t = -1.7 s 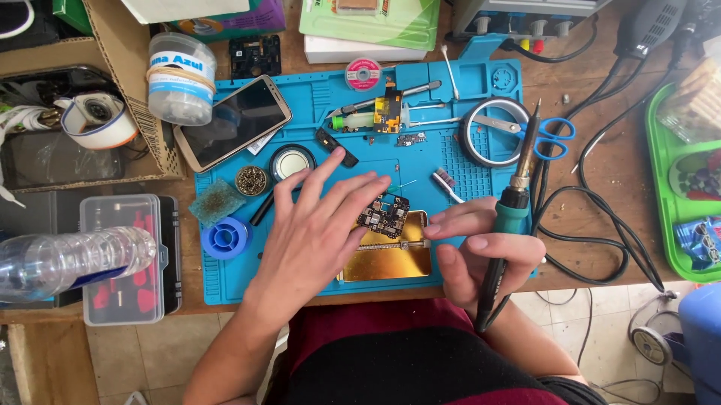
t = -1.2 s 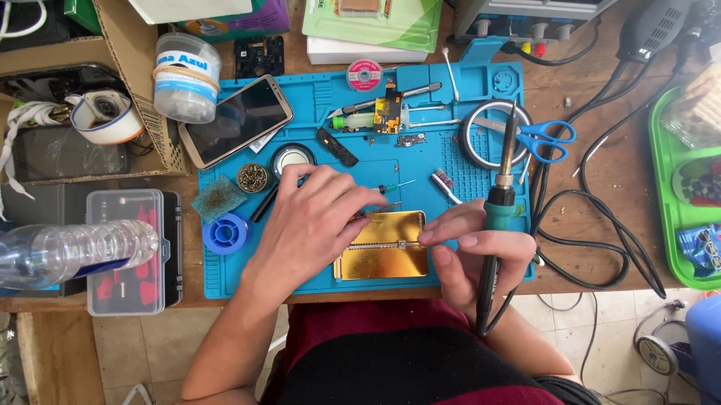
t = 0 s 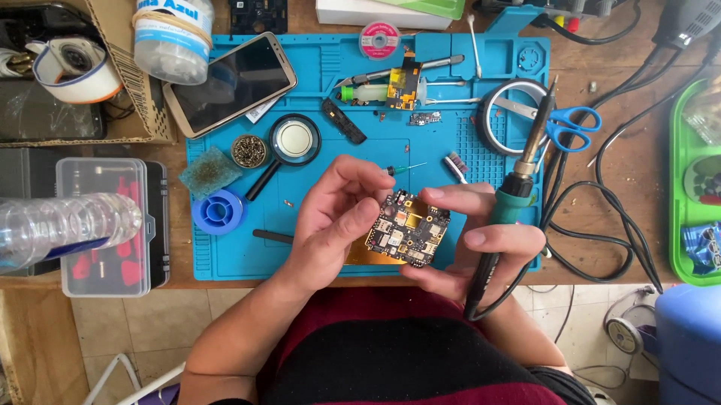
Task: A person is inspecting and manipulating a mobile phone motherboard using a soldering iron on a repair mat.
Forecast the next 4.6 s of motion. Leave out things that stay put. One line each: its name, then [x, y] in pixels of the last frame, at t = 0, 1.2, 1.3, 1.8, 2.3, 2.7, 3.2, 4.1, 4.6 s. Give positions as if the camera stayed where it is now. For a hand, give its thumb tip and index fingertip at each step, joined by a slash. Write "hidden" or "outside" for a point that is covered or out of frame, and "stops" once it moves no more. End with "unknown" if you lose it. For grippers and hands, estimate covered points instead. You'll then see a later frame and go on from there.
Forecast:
phone motherboard: [408, 230] [404, 245] [406, 245] [407, 238] [411, 236] [423, 237] [410, 247] [372, 227] [378, 223]
soldering iron with teal grip: [515, 196] [533, 204] [536, 204] [540, 198] [536, 199] [549, 198] [550, 221] [573, 253] [570, 257]
left hand: [369, 206]/[381, 183] [369, 228]/[422, 201] [372, 226]/[426, 202] [373, 220]/[427, 198] [372, 219]/[413, 198] [386, 263]/[419, 186] [409, 304]/[431, 190] [322, 228]/[448, 201] [324, 214]/[445, 190]
right hand: [406, 271]/[477, 239] [415, 282]/[495, 250] [419, 282]/[497, 247] [421, 283]/[500, 240] [421, 282]/[499, 240] [440, 280]/[515, 237] [424, 286]/[497, 262] [507, 350]/[537, 297] [486, 332]/[539, 298]

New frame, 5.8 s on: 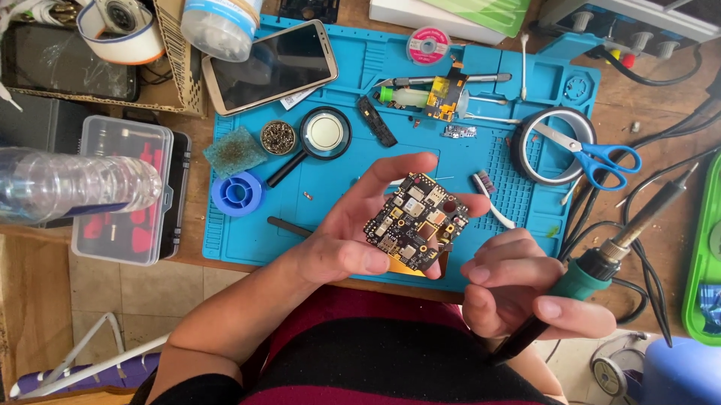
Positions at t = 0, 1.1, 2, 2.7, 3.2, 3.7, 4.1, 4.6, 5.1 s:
phone motherboard: [416, 222] [456, 250] [457, 256] [457, 258] [455, 260] [453, 261] [448, 263] [450, 267] [452, 271]
soldering iron with teal grip: [594, 268] [605, 264] [609, 270] [607, 272] [604, 273] [604, 277] [598, 254] [601, 256] [602, 258]
left hand: [390, 263]/[431, 162] [445, 287]/[449, 213] [442, 302]/[451, 219] [445, 301]/[455, 226] [441, 302]/[458, 223] [439, 310]/[456, 220] [428, 305]/[454, 223] [432, 305]/[453, 230] [438, 302]/[454, 243]
right hand: [479, 290]/[547, 307] [482, 295]/[558, 302] [489, 300]/[563, 308] [487, 301]/[558, 312] [480, 300]/[552, 317] [481, 305]/[553, 321] [471, 309]/[555, 293] [473, 306]/[557, 299] [474, 305]/[557, 303]

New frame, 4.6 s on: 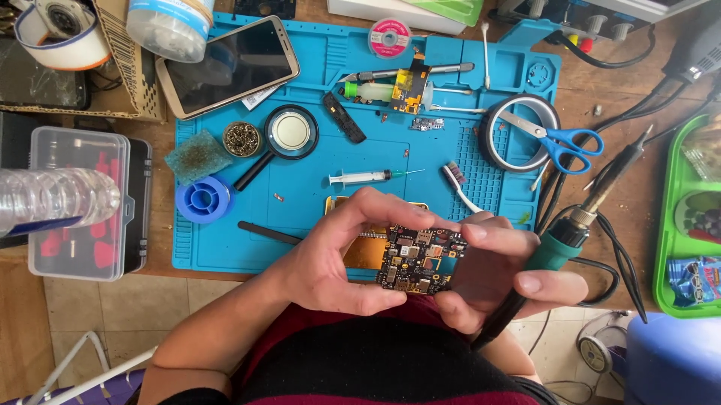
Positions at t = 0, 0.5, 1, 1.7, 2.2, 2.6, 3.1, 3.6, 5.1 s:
phone motherboard: [420, 260] [421, 264] [418, 267] [410, 269] [405, 266] [395, 216] [414, 271] [414, 275] [397, 278]
soldering iron with teal grip: [566, 239] [566, 241] [565, 235] [562, 241] [553, 240] [575, 244] [571, 241] [570, 244] [647, 237]
left hand: [403, 300]/[420, 223] [408, 296]/[420, 235] [400, 312]/[417, 223] [386, 307]/[418, 226] [386, 303]/[411, 225] [391, 255]/[383, 181] [395, 311]/[412, 226] [396, 313]/[414, 229] [393, 324]/[387, 225]
right hand: [447, 297]/[526, 284] [447, 296]/[525, 289] [442, 314]/[529, 283] [428, 314]/[519, 288] [423, 314]/[514, 285] [550, 313]/[564, 279] [447, 311]/[537, 288] [446, 320]/[536, 286] [602, 282]/[620, 274]

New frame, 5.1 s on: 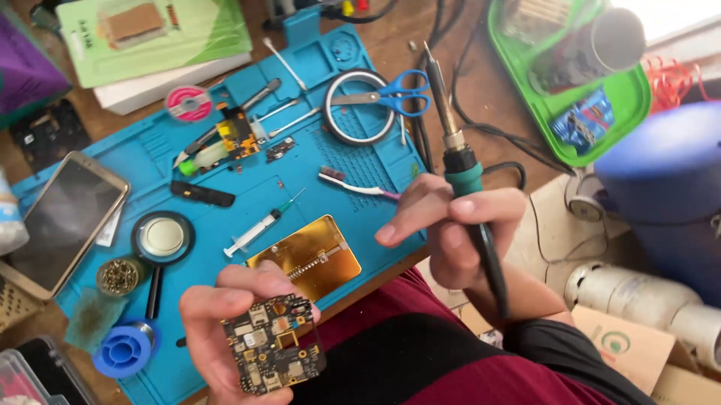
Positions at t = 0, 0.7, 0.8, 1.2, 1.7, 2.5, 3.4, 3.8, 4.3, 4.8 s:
phone motherboard: [274, 343] [342, 342] [330, 343] [306, 326] [294, 319] [309, 322] [29, 361] outside outside [124, 329]
soldering iron with teal grip: [462, 169] outside [717, 263] [590, 259] [500, 220] hidden hidden hidden hidden hidden
black curved tweezers: [182, 342] [182, 342] [182, 342] [182, 342] [182, 342] [182, 342] [182, 342] [220, 313] [233, 286] [298, 162]
left hand: [287, 390]/[241, 300] [347, 399]/[319, 290] [316, 402]/[310, 297] [285, 369]/[286, 276] [269, 308]/[279, 272] [322, 364]/[283, 280] [80, 371]/outside outside outside [170, 359]/[60, 315]
right hand: [455, 227]/[458, 216] outside/[652, 272] outside/[653, 286] [553, 263]/[554, 274] [482, 227]/[491, 213] [467, 274]/[487, 287] [238, 291]/[248, 277] [221, 323]/[226, 298] [239, 289]/[236, 286] [274, 107]/[270, 87]

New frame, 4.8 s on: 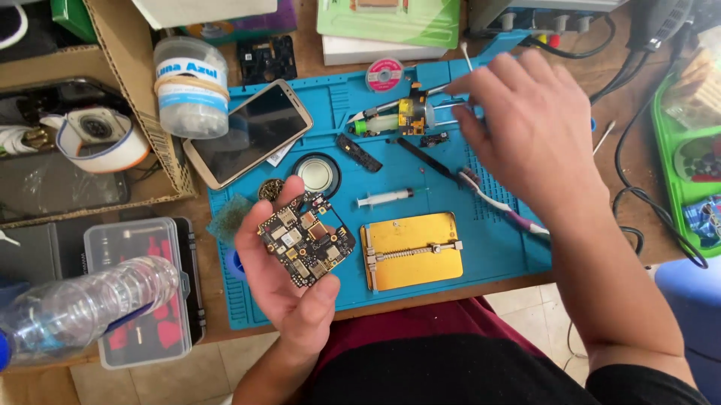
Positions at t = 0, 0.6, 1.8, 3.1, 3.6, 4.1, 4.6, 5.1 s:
phone motherboard: [305, 239] [342, 231] [435, 266] [466, 263] [462, 265] [448, 260] [447, 264] [444, 267]
grey craft knife: [400, 104] [417, 99] [542, 185] [535, 182] [532, 186] [536, 198] [532, 202] [519, 198]
left hand: [331, 277]/[263, 209] [354, 272]/[308, 196] [443, 306]/[414, 237] [489, 304]/[456, 226] [480, 294]/[449, 229] [452, 294]/[451, 226] [446, 279]/[472, 236] [433, 292]/[458, 220]
right hand: [455, 106]/[462, 90] [446, 87]/[457, 73] [507, 248]/[523, 224] [501, 243]/[535, 235] [494, 244]/[532, 234] [500, 274]/[540, 248] [489, 279]/[527, 259] [490, 273]/[524, 255]

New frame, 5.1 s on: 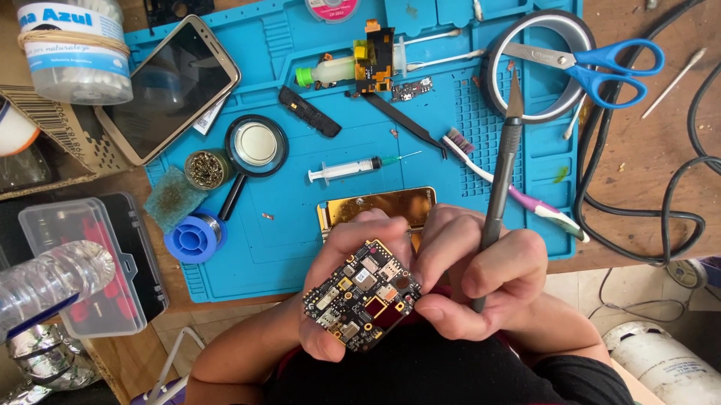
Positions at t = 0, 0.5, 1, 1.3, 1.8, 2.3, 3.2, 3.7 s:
phone motherboard: [362, 296] [359, 281] [355, 274] [346, 261] [344, 259] [351, 263] [359, 260] [366, 251]
grey craft knife: [499, 191] [505, 192] [510, 190] [558, 229] [512, 201] [444, 204] [494, 277] [497, 310]
left hand: [328, 341]/[398, 227] [405, 319]/[349, 227] [400, 307]/[363, 223] [395, 287]/[353, 211] [384, 278]/[349, 218] [405, 289]/[354, 219] [418, 288]/[368, 205] [416, 278]/[372, 199]
right hand: [427, 303]/[476, 284] [422, 295]/[470, 283] [411, 298]/[459, 284] [453, 298]/[505, 297] [517, 292]/[475, 252] [408, 269]/[415, 248] [467, 278]/[508, 281] [462, 289]/[506, 294]

